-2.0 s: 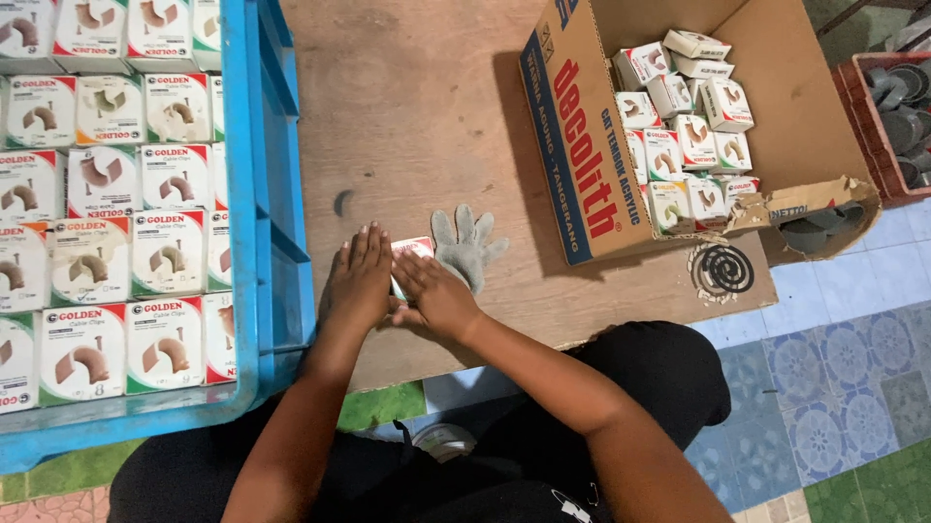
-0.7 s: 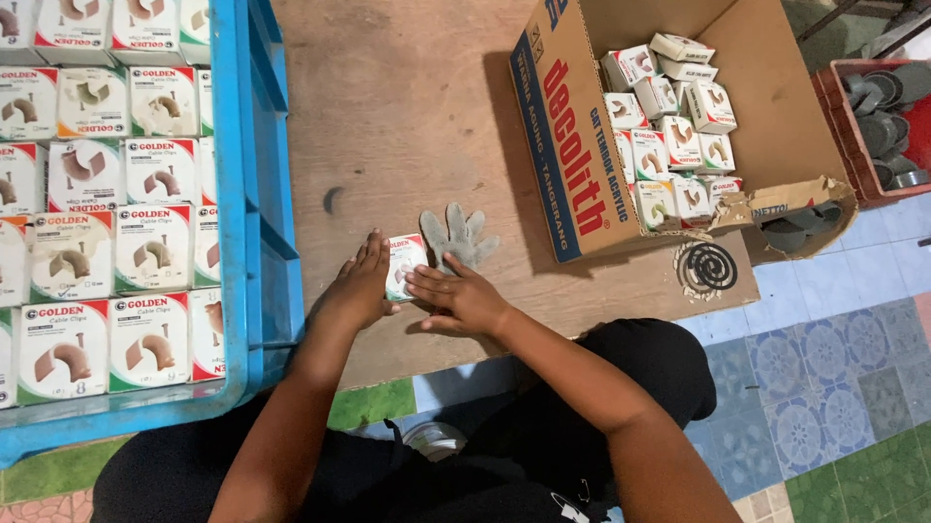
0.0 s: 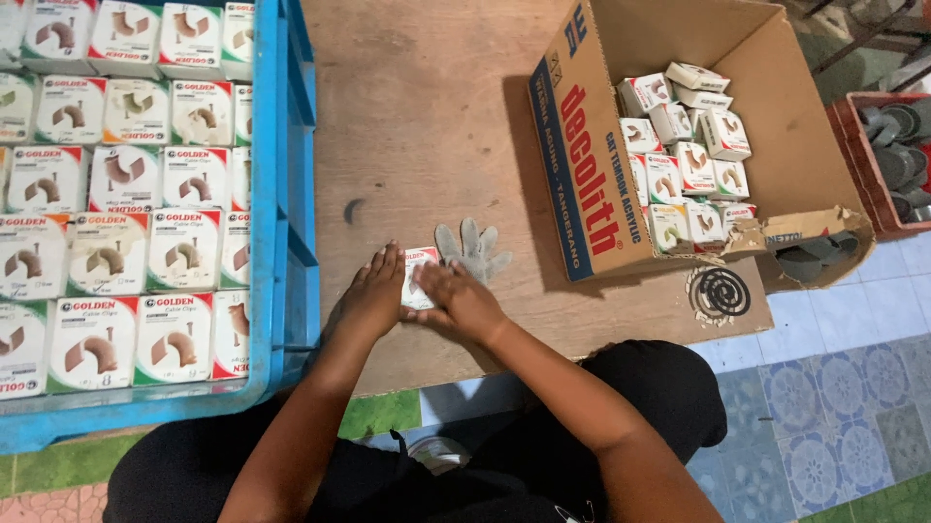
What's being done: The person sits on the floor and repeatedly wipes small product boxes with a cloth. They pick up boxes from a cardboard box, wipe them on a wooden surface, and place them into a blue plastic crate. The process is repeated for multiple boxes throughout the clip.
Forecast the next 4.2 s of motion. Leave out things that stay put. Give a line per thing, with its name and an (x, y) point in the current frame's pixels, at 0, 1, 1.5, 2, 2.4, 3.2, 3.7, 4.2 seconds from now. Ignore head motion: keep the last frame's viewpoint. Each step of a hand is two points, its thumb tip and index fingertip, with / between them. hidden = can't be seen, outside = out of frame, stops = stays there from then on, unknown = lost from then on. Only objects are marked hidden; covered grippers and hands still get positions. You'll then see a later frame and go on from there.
right hand: (416, 318)/(413, 278) (398, 291)/(401, 249) (400, 332)/(394, 283) (417, 333)/(410, 296) (414, 331)/(412, 284) (416, 350)/(404, 310) (405, 318)/(398, 275) (411, 292)/(414, 251)

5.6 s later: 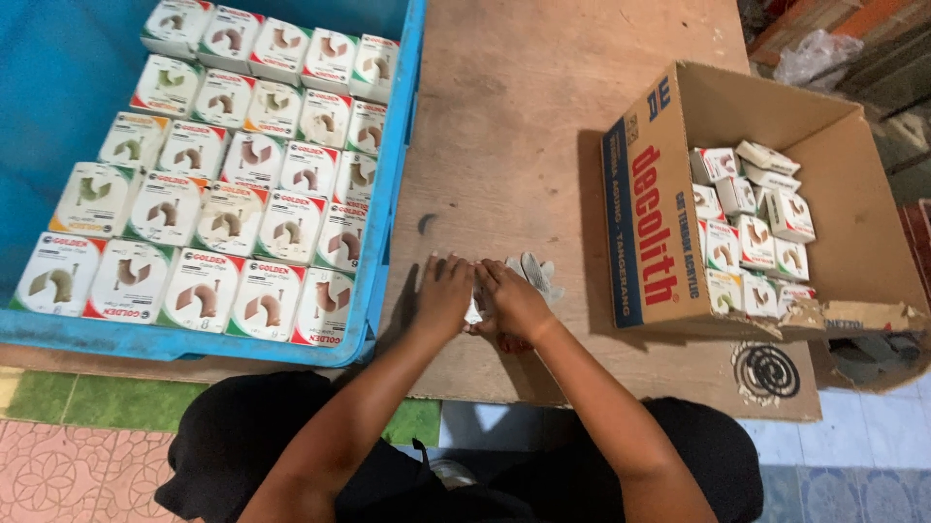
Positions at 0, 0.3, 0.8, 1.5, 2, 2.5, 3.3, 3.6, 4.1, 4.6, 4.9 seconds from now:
small white Golden cable clips box: (474, 301) (479, 295) (487, 285) (473, 291) (474, 294) (478, 293) (476, 295) (479, 290) (475, 291) (467, 294) (475, 291)
left hand: (464, 326)/(471, 268) (481, 278)/(482, 260) (480, 283)/(475, 282) (469, 326)/(475, 285) (470, 328)/(474, 288) (467, 324)/(471, 279) (470, 320)/(472, 268) (465, 323)/(468, 262) stops
right hand: (478, 331)/(475, 265) (486, 302)/(487, 259) (489, 287)/(495, 261) (492, 328)/(483, 306) (510, 330)/(502, 304) (472, 343)/(480, 310) (462, 317)/(472, 277) (463, 331)/(467, 290) (453, 319)/(459, 276) (451, 309)/(459, 272) (453, 324)/(457, 284)

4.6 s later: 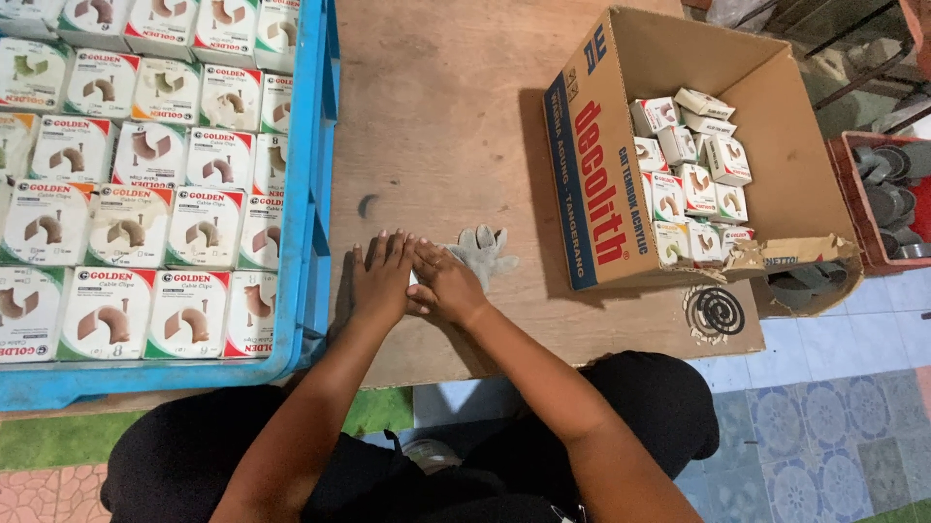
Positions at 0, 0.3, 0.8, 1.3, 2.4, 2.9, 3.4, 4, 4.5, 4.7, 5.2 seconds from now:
right hand: (402, 293)/(407, 252) (407, 308)/(406, 266) (415, 293)/(420, 250) (417, 298)/(429, 252) (430, 314)/(428, 298) (414, 308)/(411, 287) (407, 288)/(408, 261) (403, 307)/(410, 267) (414, 306)/(417, 273) (406, 285)/(418, 250) (409, 293)/(415, 261)

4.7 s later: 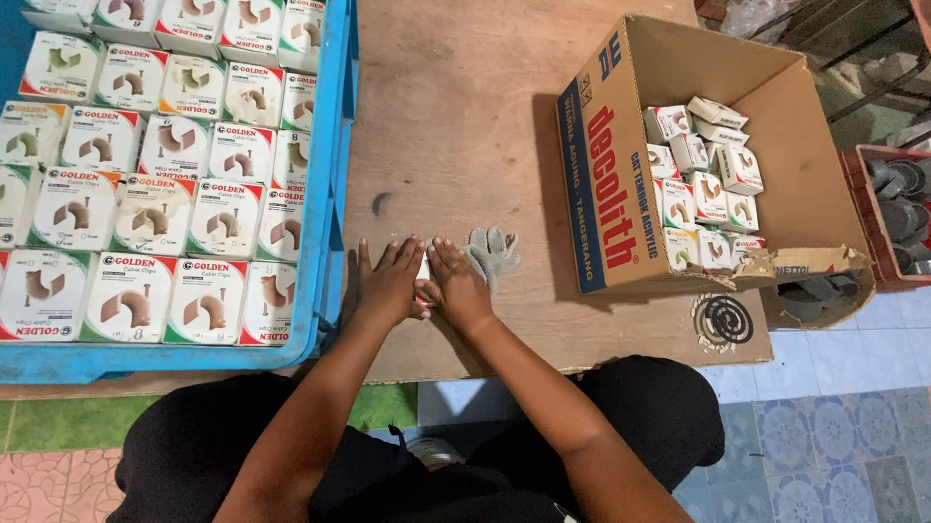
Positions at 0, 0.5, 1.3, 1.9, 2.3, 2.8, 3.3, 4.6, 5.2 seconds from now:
right hand: (416, 282)/(428, 249) (418, 290)/(425, 259) (427, 288)/(432, 262) (416, 332)/(416, 298) (443, 318)/(442, 317) (435, 327)/(443, 279) (411, 297)/(436, 236) (418, 319)/(439, 257) (412, 325)/(431, 256)

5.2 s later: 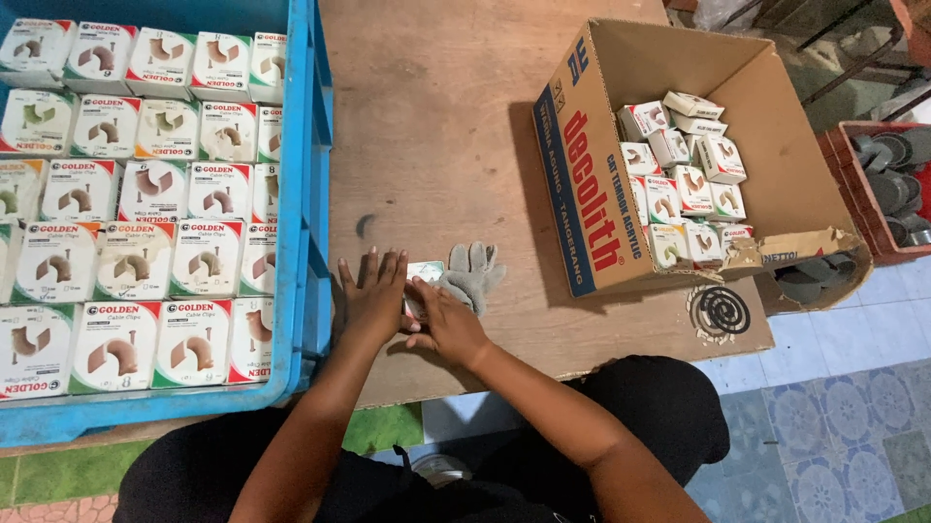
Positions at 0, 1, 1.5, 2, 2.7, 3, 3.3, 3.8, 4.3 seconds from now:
small white Golden cable clips box: (422, 286) (421, 292) (425, 287) (428, 292) (426, 292) (427, 291) (423, 252) (427, 261) (431, 260)
grey glove used as a wiping cloth: (471, 276) (480, 267) (470, 276) (477, 276) (490, 266) stops
left hand: (414, 322)/(404, 250) (410, 320)/(409, 261) (423, 331)/(412, 264) (427, 326)/(410, 261) (420, 323)/(410, 264) (419, 325)/(412, 264) (415, 284)/(411, 230) (423, 273)/(415, 259) (422, 269)/(415, 258)
right hand: (402, 347)/(416, 275) (417, 322)/(423, 274) (412, 358)/(405, 315) (445, 352)/(435, 319) (437, 328)/(431, 264) (438, 331)/(432, 266) (433, 283)/(430, 231) (435, 277)/(437, 258) (434, 266)/(435, 247)

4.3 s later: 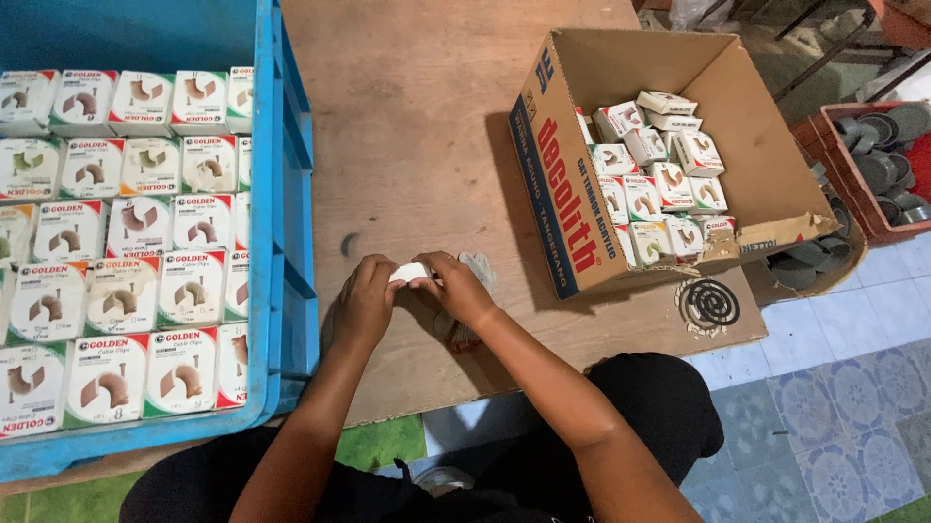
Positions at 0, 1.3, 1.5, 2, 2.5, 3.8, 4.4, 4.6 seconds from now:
small white Golden cable clips box: (410, 273) (412, 291) (411, 291) (409, 287) (408, 286) (407, 294) (412, 291) (410, 287)
grey glove used as a wiping cloth: (476, 272) (470, 278) (469, 277) (465, 284) (462, 284) (465, 275) (463, 273) (454, 275)
left hand: (402, 283)/(395, 273) (410, 320)/(405, 300) (412, 320)/(407, 299) (405, 321)/(393, 281) (398, 322)/(391, 280) (411, 324)/(390, 257) (416, 335)/(393, 261) (406, 332)/(392, 261)
right hand: (412, 279)/(413, 261) (446, 333)/(448, 324) (443, 327)/(447, 326) (413, 331)/(408, 312) (401, 325)/(396, 304) (395, 299)/(388, 281) (416, 317)/(410, 315) (405, 330)/(400, 326)

